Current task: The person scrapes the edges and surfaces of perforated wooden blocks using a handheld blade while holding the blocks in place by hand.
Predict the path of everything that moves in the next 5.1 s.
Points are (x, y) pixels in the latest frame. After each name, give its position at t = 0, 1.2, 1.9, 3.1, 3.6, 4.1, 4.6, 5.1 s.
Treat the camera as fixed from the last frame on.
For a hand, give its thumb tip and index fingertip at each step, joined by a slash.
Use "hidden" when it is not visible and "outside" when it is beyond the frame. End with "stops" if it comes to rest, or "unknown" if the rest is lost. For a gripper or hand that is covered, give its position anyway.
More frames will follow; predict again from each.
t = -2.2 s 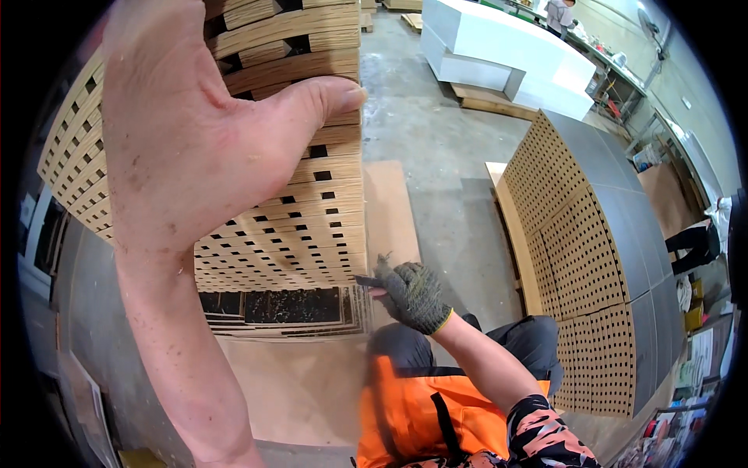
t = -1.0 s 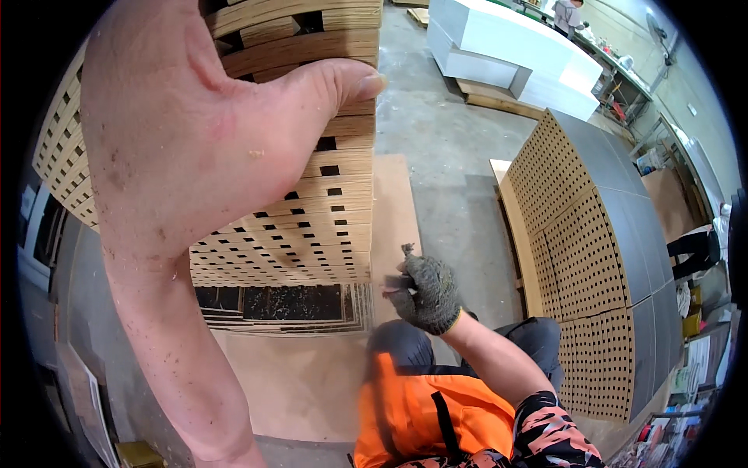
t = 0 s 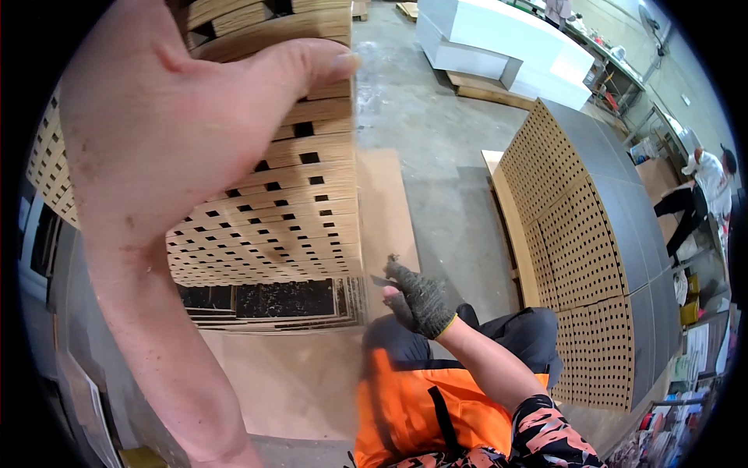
thin metal scraping blade: (382, 281) (358, 273) (366, 279) (367, 274) (364, 273) (386, 285) (376, 284) (368, 282)
left hand: (285, 77)/outside (295, 75)/(259, 26) (297, 65)/(262, 19) (296, 44)/(265, 32) (273, 62)/(264, 57) (300, 54)/(265, 47) (306, 67)/(249, 15) unknown
right hand: (379, 288)/(389, 266) (366, 279)/(367, 253) (369, 289)/(374, 260) (374, 282)/(375, 251) (373, 280)/(377, 252) (371, 302)/(385, 279) (389, 267)/(395, 256) (369, 296)/(372, 279)

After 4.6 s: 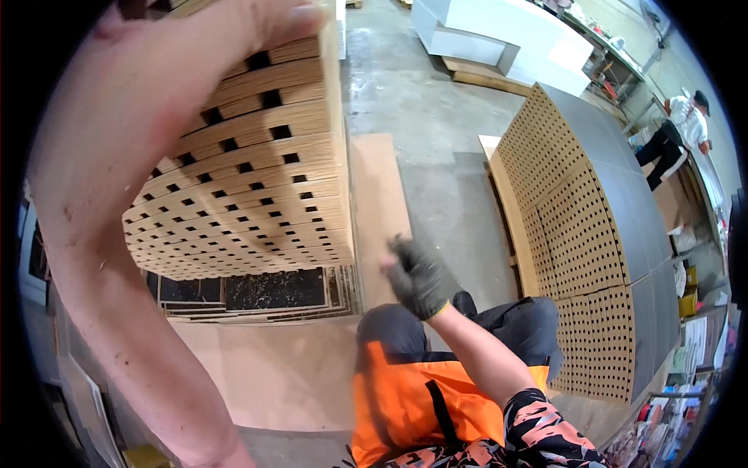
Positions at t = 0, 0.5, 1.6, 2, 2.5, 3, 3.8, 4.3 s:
thin metal scraping blade: (369, 272) (361, 270) (452, 232) (454, 179) (538, 263) (431, 277) (325, 261) (333, 258)
right hand: (382, 254)/(389, 243) (362, 285)/(365, 267) (451, 245)/(448, 231) (457, 193)/(450, 185) (547, 279)/(530, 260) (434, 307)/(432, 304) (314, 279)/(313, 279) (311, 276)/(327, 271)

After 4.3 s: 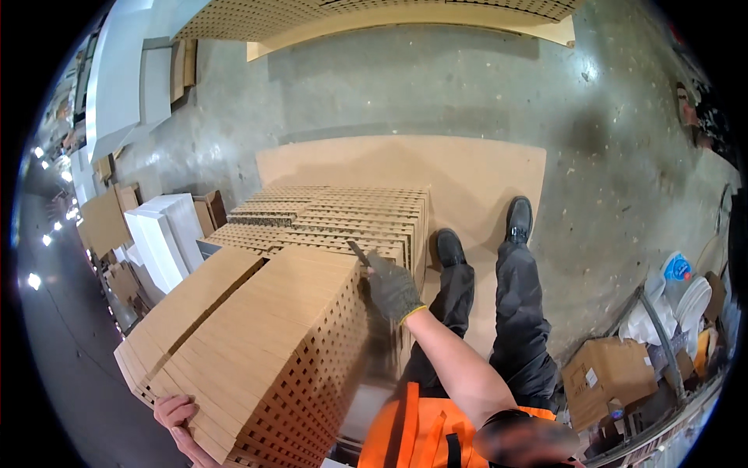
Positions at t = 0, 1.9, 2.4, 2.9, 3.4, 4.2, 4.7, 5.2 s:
thin metal scraping blade: (358, 253) hidden hidden (364, 252) (357, 252) (345, 253) (349, 257) (342, 251)
left hand: (177, 429)/(191, 414) (168, 435)/(183, 423) (194, 431)/(180, 427) (176, 425)/(168, 422) (175, 426)/(169, 420) (179, 432)/(175, 421) (183, 435)/(180, 422) (186, 442)/(185, 425)
right hand: (370, 273)/(368, 258) (316, 346)/(318, 332) (316, 345)/(317, 330) (377, 271)/(378, 261) (331, 317)/(324, 312) (362, 282)/(357, 262) (378, 274)/(370, 255) (356, 269)/(353, 251)

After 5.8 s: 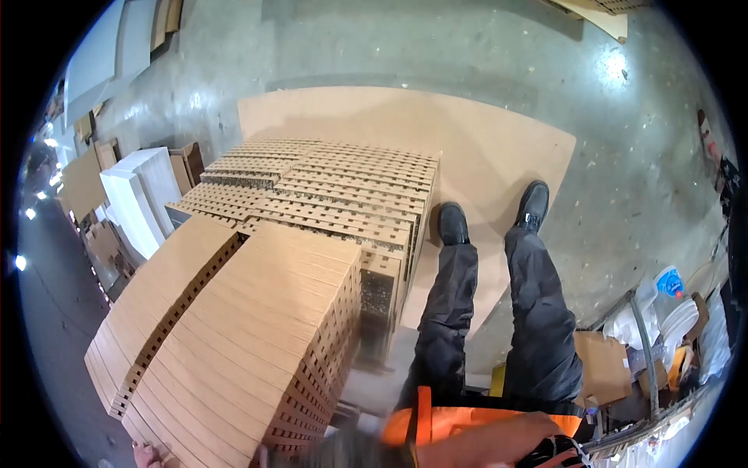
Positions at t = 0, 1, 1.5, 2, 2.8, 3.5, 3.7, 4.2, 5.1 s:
thin metal scraping blade: hidden (322, 270) (354, 239) (320, 283) outside hidden hidden hidden (237, 424)
left hand: outside/(159, 462) outside/(162, 449) outside/(163, 455) (166, 459)/(163, 457) outside/(173, 451) outside/(175, 444) outside/(175, 445) outside/(179, 446) (168, 465)/(177, 437)
right hand: (336, 322)/(330, 286) (334, 339)/(329, 300) (378, 268)/(371, 245) (307, 377)/(305, 338) (275, 414)/(260, 418) (268, 440)/(266, 422) (269, 439)/(267, 422) (280, 445)/(277, 428) (273, 446)/(266, 437)

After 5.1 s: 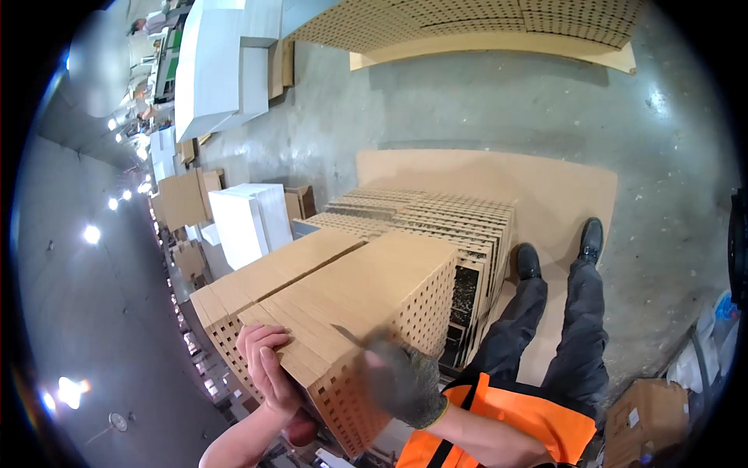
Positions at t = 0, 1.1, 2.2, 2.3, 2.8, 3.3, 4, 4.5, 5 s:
thin metal scraping blade: (348, 337) (336, 350) (357, 338) (358, 338) (362, 338) (380, 319) hidden hidden (350, 332)
left hand: (267, 352)/(285, 341) (328, 368)/(315, 358) (322, 375)/(313, 356) (320, 374)/(312, 357) (318, 372)/(311, 357) (274, 378)/(277, 347) (247, 351)/(272, 335) stops
right hand: (370, 362)/(367, 355) (357, 375)/(354, 360) (382, 355)/(378, 353) (383, 354)/(378, 351) (389, 356)/(382, 353) (398, 337)/(393, 330) (342, 380)/(339, 362) (337, 393)/(338, 374) (377, 348)/(368, 345)

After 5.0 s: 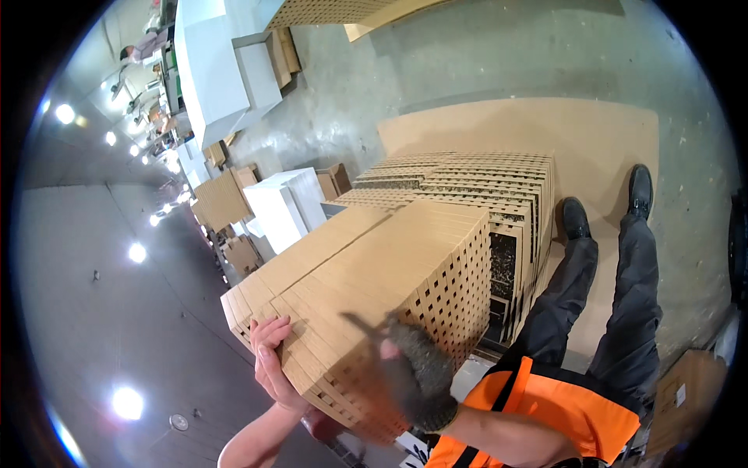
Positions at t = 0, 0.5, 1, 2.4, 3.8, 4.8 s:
thin metal scraping blade: (360, 324) (329, 360) (330, 364) (329, 369) (323, 373) (314, 373)
left hand: (261, 351)/(290, 333) (262, 355)/(288, 337) (262, 358)/(288, 339) (336, 365)/(273, 328) (263, 360)/(289, 341) (266, 362)/(291, 341)
right hand: (389, 341)/(382, 337) (355, 385)/(351, 369) (350, 388)/(350, 374) (345, 405)/(342, 365) (341, 406)/(341, 365) (341, 408)/(334, 365)

